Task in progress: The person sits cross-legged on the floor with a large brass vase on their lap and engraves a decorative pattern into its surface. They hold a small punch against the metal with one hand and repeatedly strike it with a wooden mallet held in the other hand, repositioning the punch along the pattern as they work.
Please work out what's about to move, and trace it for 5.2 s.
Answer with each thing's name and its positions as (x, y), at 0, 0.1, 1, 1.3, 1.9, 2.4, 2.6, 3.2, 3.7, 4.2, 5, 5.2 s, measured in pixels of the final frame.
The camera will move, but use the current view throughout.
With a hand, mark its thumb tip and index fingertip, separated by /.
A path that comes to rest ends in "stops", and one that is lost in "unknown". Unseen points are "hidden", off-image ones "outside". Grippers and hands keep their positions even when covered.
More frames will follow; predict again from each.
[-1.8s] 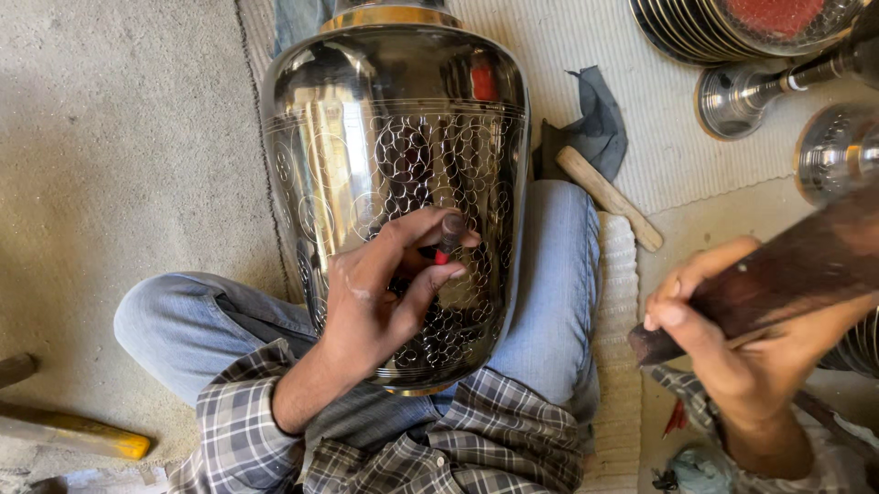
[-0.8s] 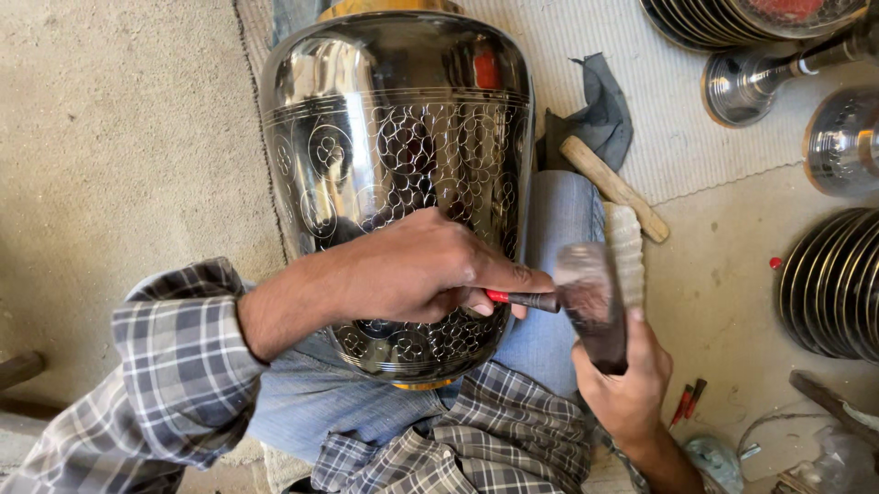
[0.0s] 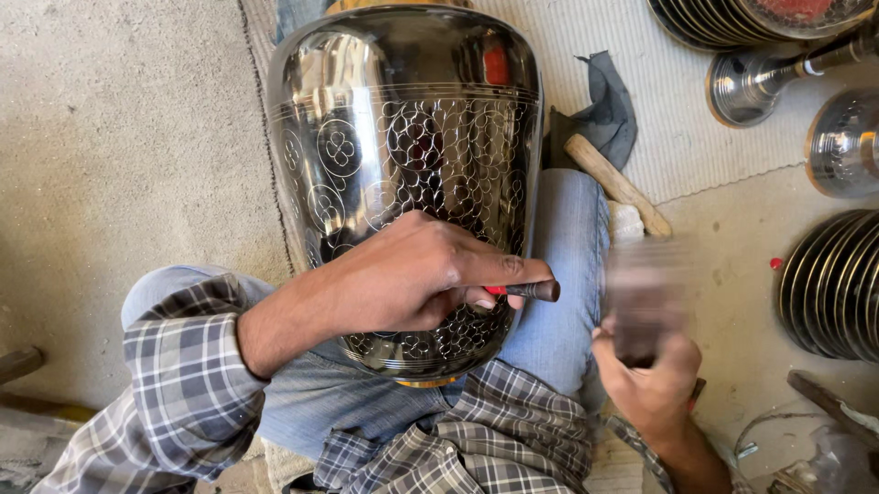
small metal punch with red band: (519, 290) (513, 283) (509, 296) (510, 251) (525, 300) (505, 258) (492, 250) (436, 245) (444, 237) (498, 250) (525, 300) (525, 283)
dark wooden mallet stick: (641, 305) (642, 301) (710, 312) (646, 315) (727, 394) (738, 269) (616, 241) (551, 221) (694, 147) (599, 253) (675, 353) (645, 315)
left hand: (448, 295)/(535, 272) (452, 286)/(532, 266) (459, 298)/(533, 280) (469, 272)/(535, 240) (490, 313)/(554, 296) (460, 273)/(519, 240) (446, 264)/(507, 228) (448, 247)/(441, 214) (449, 251)/(444, 204) (450, 262)/(512, 229) (487, 309)/(555, 297) (469, 275)/(550, 271)
right hand: (595, 330)/(650, 303) (597, 328)/(654, 288) (612, 335)/(684, 302) (585, 346)/(627, 318) (613, 353)/(656, 343) (628, 321)/(717, 264) (621, 303)/(652, 248) (630, 266)/(613, 189) (656, 264)/(663, 200) (618, 303)/(655, 241) (595, 354)/(665, 334) (598, 338)/(651, 305)

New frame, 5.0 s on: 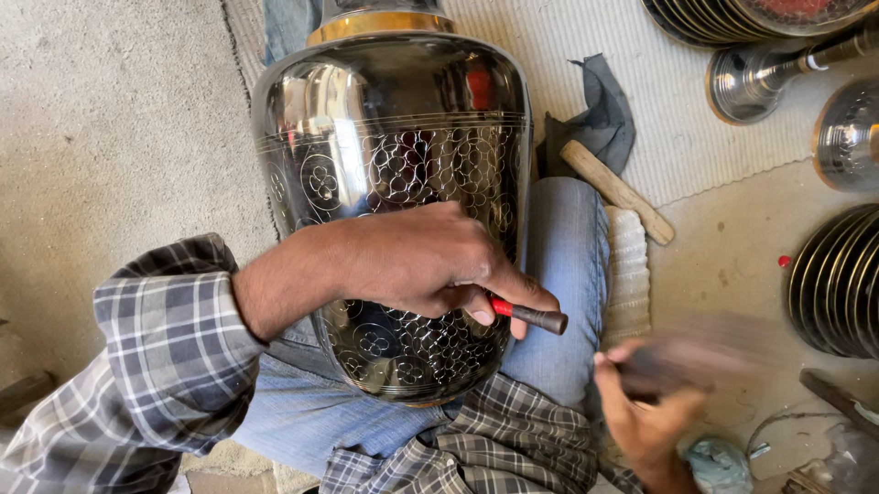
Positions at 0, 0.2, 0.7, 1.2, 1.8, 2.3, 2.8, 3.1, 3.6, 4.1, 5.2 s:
small metal punch with red band: (523, 314) (522, 298) (469, 254) (426, 266) (493, 224) (499, 231) (459, 233) (441, 238) (411, 234) (447, 237) (526, 289)
dark wooden mallet stick: (680, 361) (649, 322) (597, 220) (531, 215) (616, 248) (702, 196) (607, 175) (559, 171) (526, 162) (559, 174) (718, 319)
left hand: (485, 324)/(554, 311) (466, 290)/(547, 286) (441, 272)/(474, 226) (435, 267)/(423, 233) (483, 244)/(510, 192) (457, 246)/(516, 200) (457, 251)/(466, 191) (443, 253)/(438, 201) (434, 251)/(404, 203) (454, 246)/(444, 207) (477, 296)/(561, 278)
right hand: (598, 361)/(669, 343) (602, 344)/(654, 312) (620, 288)/(640, 207) (650, 259)/(599, 197) (595, 305)/(644, 232) (636, 273)/(695, 203) (628, 247)/(617, 160) (635, 238)/(623, 129) (623, 223)/(560, 131) (626, 248)/(597, 136) (615, 341)/(700, 296)

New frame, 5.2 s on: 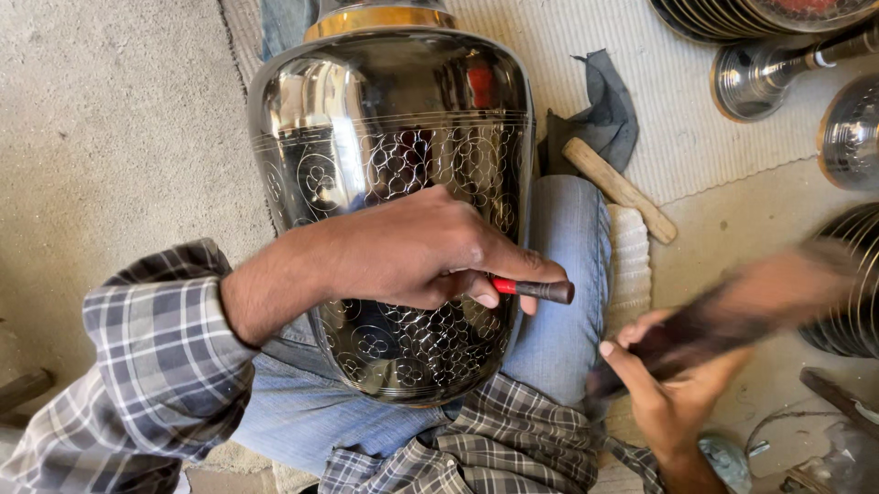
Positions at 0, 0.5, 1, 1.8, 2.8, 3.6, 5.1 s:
small metal punch with red band: (527, 288) (517, 268) (474, 241) (402, 244) (520, 250) (375, 236) (523, 280)
dark wooden mallet stick: (721, 318) (696, 269) (732, 146) (510, 146) (630, 269) (591, 220) (699, 303)
left hand: (478, 295)/(563, 278) (442, 275)/(533, 251) (454, 262)/(484, 211) (422, 253)/(385, 223) (491, 265)/(542, 239) (414, 247)/(375, 214) (471, 276)/(556, 264)
right hand: (617, 340)/(703, 295) (619, 313)/(680, 263) (649, 256)/(671, 191) (679, 181)/(617, 71) (607, 331)/(645, 264) (642, 266)/(648, 207) (639, 309)/(724, 277)

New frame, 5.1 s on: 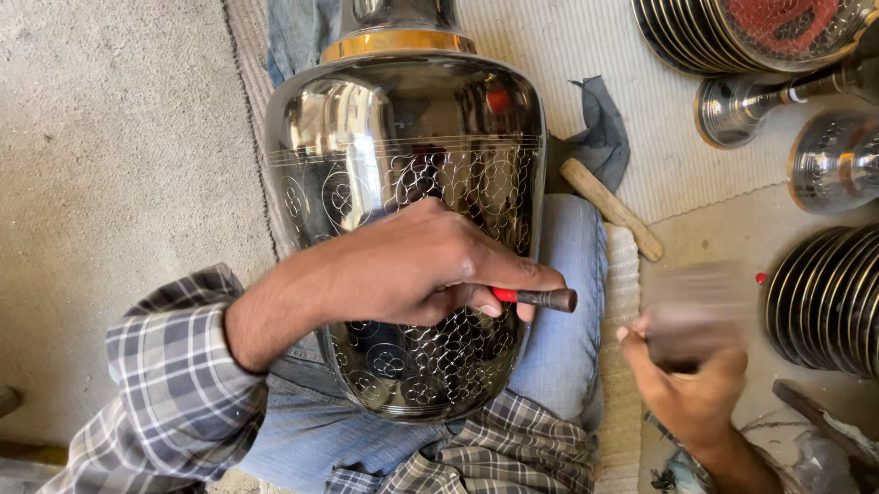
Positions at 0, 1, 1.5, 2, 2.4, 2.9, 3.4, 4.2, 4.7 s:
small metal punch with red band: (529, 296) (418, 270) (445, 252) (400, 277) (362, 282) (436, 243) (484, 255) (476, 215) (516, 256)
dark wooden mallet stick: (689, 320) (508, 204) (732, 121) (451, 219) (433, 85) (540, 157) (628, 224) (703, 328) (669, 308)
left hand: (476, 292)/(563, 282) (432, 279)/(415, 246) (449, 280)/(453, 225) (416, 272)/(380, 253) (408, 276)/(345, 267) (449, 260)/(441, 225) (445, 274)/(493, 232) (456, 242)/(486, 187) (487, 272)/(540, 237)
right hand: (631, 324)/(715, 296) (674, 245)/(559, 165) (664, 234)/(696, 102) (640, 215)/(486, 144) (631, 192)/(489, 93) (636, 231)/(568, 119) (654, 282)/(686, 188) (594, 334)/(650, 283) (587, 353)/(624, 329)

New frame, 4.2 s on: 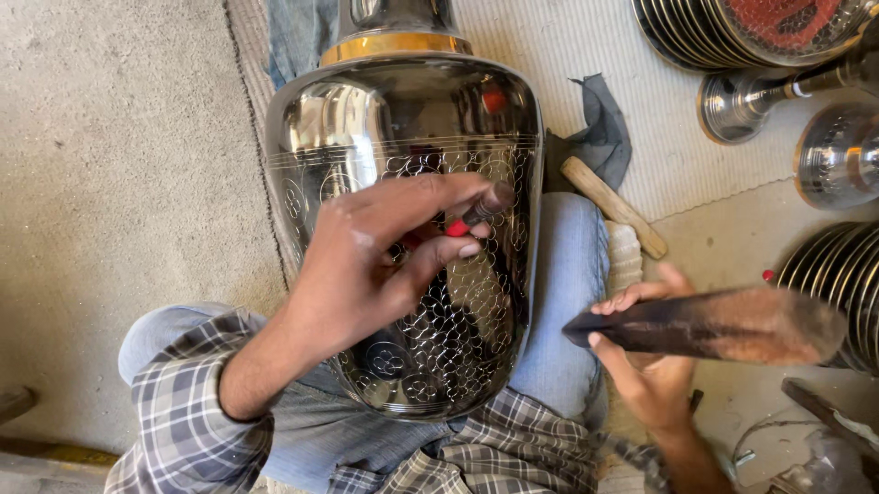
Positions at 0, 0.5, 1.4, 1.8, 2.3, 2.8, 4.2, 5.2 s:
small metal punch with red band: (475, 214) (516, 255) (522, 284) (522, 258) (470, 241) (415, 260) (408, 253) (474, 242)
dark wooden mallet stick: (707, 325) (673, 305) (707, 316) (765, 288) (703, 152) (514, 200) (522, 161) (633, 179)
left hand: (456, 242)/(484, 186) (488, 271)/(540, 235) (477, 281)/(553, 272) (466, 269)/(535, 237) (462, 249)/(482, 205) (431, 259)/(399, 211) (435, 266)/(396, 233) (473, 267)/(486, 206)
right hand: (597, 332)/(653, 280) (591, 352)/(628, 327) (618, 330)/(654, 304) (669, 297)/(826, 259) (650, 268)/(701, 179) (668, 201)/(560, 133) (682, 206)/(579, 116) (662, 256)/(698, 153)

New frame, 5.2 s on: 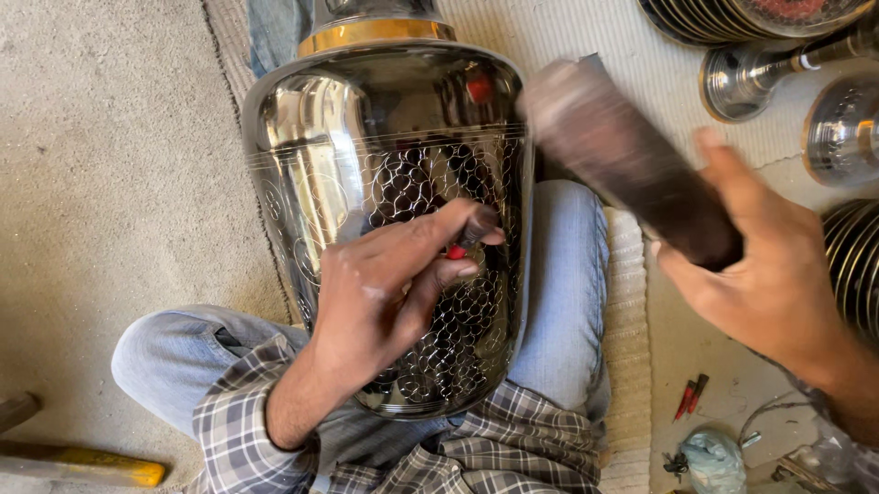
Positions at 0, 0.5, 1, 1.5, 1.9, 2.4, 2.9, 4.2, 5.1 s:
small metal punch with red band: (466, 237) (486, 243) (476, 240) (429, 221) (394, 207) (353, 191) (420, 192) (501, 266) (371, 207)
dark wooden mallet stick: (632, 165) (751, 147) (584, 211) (729, 312) (716, 310) (690, 261) (839, 97) (837, 333) (526, 117)
left hand: (466, 263)/(476, 201) (456, 268)/(495, 213) (456, 257)/(491, 207) (399, 463)/(400, 451) outside (377, 208)/(330, 145) (437, 229)/(419, 146) (466, 271)/(537, 252) (405, 220)/(358, 162)
right hand: (663, 244)/(699, 136) (644, 258)/(678, 178) (649, 275)/(657, 193) (580, 311)/(634, 282) (574, 313)/(614, 284) (597, 326)/(633, 279) (680, 224)/(759, 131) (706, 298)/(851, 296) (647, 180)/(578, 64)

